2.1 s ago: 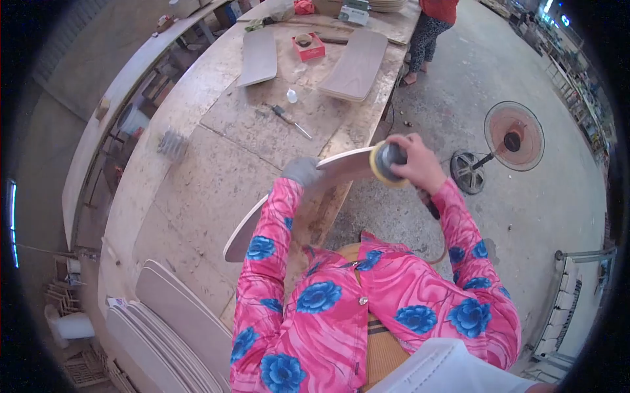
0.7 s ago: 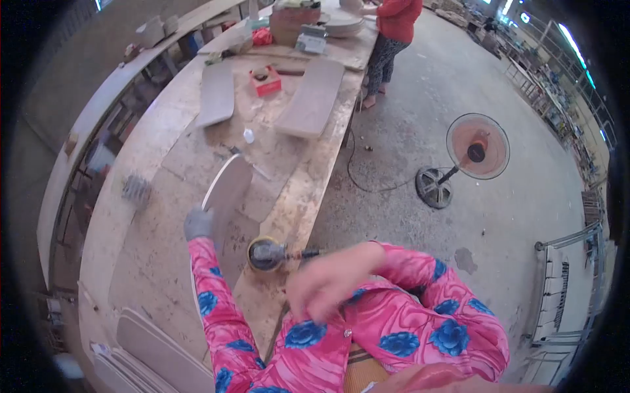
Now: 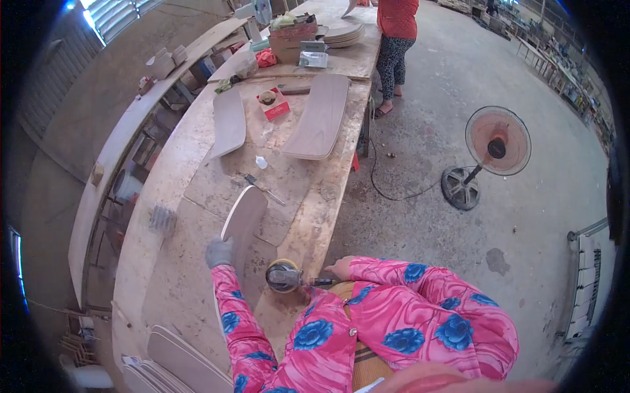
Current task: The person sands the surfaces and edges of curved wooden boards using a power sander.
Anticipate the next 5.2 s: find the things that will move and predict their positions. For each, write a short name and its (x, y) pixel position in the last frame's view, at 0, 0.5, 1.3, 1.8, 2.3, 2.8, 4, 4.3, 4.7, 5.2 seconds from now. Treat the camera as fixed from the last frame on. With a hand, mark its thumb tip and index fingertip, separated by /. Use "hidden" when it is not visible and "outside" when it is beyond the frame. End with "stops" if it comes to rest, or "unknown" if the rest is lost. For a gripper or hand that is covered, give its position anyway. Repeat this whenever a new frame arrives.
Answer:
right hand: (337, 276)/(324, 271) (331, 285)/(319, 280) (338, 288)/(331, 278) (342, 287)/(336, 279) (343, 287)/(336, 280) (344, 288)/(338, 281) (374, 298)/(381, 293) (385, 304)/(387, 298) (383, 302)/(385, 293) (385, 302)/(385, 293)

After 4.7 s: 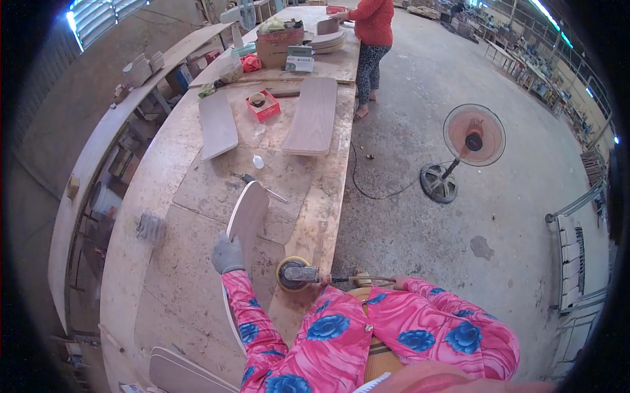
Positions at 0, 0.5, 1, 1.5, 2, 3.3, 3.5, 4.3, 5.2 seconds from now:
right hand: (390, 290)/(389, 282) (391, 291)/(388, 283) (383, 289)/(387, 283) (383, 289)/(387, 283) (391, 290)/(389, 283) (398, 293)/(398, 281) (403, 301)/(404, 287) (370, 277)/(364, 267) outside

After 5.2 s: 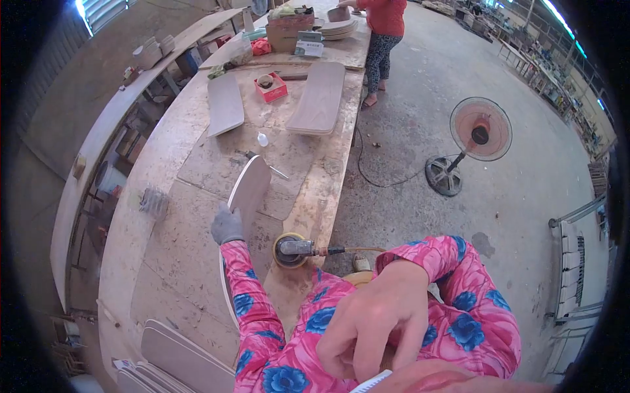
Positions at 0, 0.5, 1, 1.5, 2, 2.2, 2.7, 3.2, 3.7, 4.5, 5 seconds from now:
right hand: (407, 389)/(374, 388) (439, 375)/(391, 386) (451, 374)/(410, 374) (438, 352)/(414, 322) (508, 259)/(478, 262) (518, 257)/(497, 258) (494, 320)/(462, 315) (404, 286)/(354, 280) (286, 260)/(271, 241) (292, 260)/(273, 246) (291, 257)/(273, 244)

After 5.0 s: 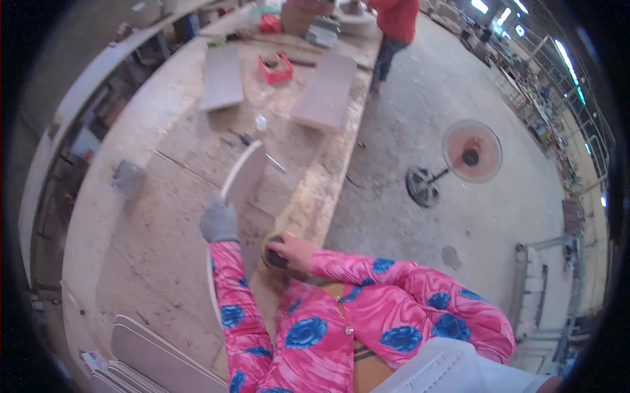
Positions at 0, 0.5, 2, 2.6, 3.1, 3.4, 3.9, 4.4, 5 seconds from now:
curved wooden board: (239, 193) (238, 194) (319, 221) (317, 227) (324, 219) (319, 229) (324, 221) (313, 236) (315, 229)
power sander with yellow pad: (279, 252) (277, 251) (394, 192) (374, 184) (386, 197) (375, 186) (384, 194) (373, 191) (383, 194)
left hand: (228, 202)/(220, 201) (228, 202)/(218, 204) (322, 210)/(314, 204) (322, 212)/(312, 207) (323, 212)/(312, 208) (322, 214)/(312, 209) (325, 213)/(316, 205) (318, 214)/(313, 204) (317, 214)/(309, 206)
right hand: (285, 259)/(267, 244) (282, 262)/(267, 246) (399, 190)/(397, 175) (372, 188)/(362, 166) (391, 190)/(385, 180) (372, 186)/(359, 164) (387, 190)/(381, 179) (359, 208)/(357, 193) (386, 191)/(383, 180)

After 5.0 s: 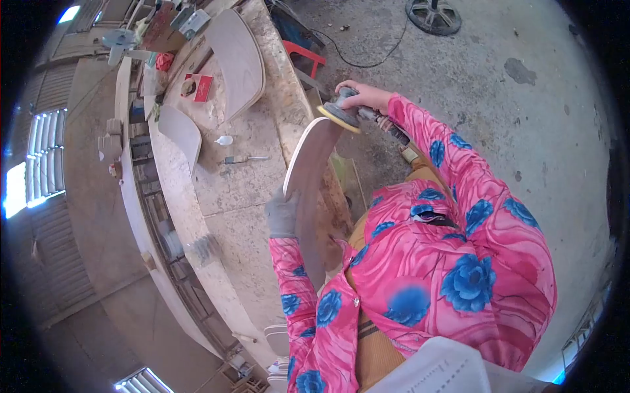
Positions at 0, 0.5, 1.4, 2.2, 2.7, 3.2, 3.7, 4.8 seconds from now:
power sander with yellow pad: (344, 110) (292, 150) (321, 108) (318, 102) (307, 116) (351, 117) (280, 144) (279, 144)
right hand: (341, 107)/(335, 93) (298, 177)/(278, 168) (320, 112)/(312, 85) (323, 106)/(319, 83) (311, 133)/(298, 113) (349, 113)/(348, 98) (282, 167)/(262, 159) (278, 163)/(263, 160)

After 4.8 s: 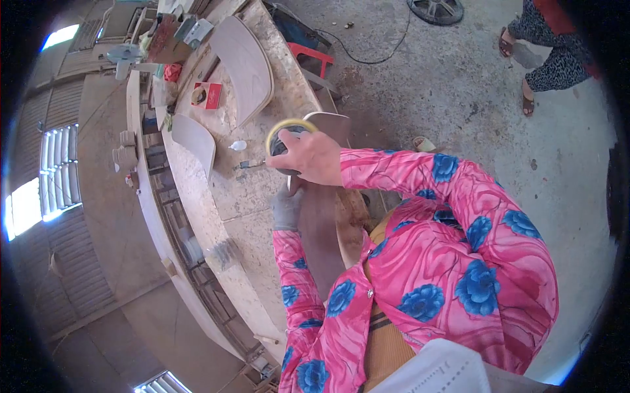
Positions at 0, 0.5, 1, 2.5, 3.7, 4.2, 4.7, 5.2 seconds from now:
curved wooden board: (318, 204) (313, 198) (318, 197) (323, 198) stops
power sander with yellow pad: (290, 146) (342, 107) (386, 141) (454, 159) (465, 163) (332, 160) (336, 101) (309, 119)
left hand: (302, 188)/(298, 183) (300, 187)/(295, 180) (303, 189)/(298, 181) (311, 194)/(305, 193) (311, 190)/(304, 185) (312, 193)/(310, 176) (313, 192)/(307, 181) (312, 190)/(304, 182)
right hand: (291, 164)/(275, 163) (339, 104)/(336, 88) (386, 142)/(376, 127) (452, 167)/(450, 145) (464, 172)/(466, 147) (350, 171)/(325, 155) (333, 99)/(322, 78) (315, 119)/(292, 101)

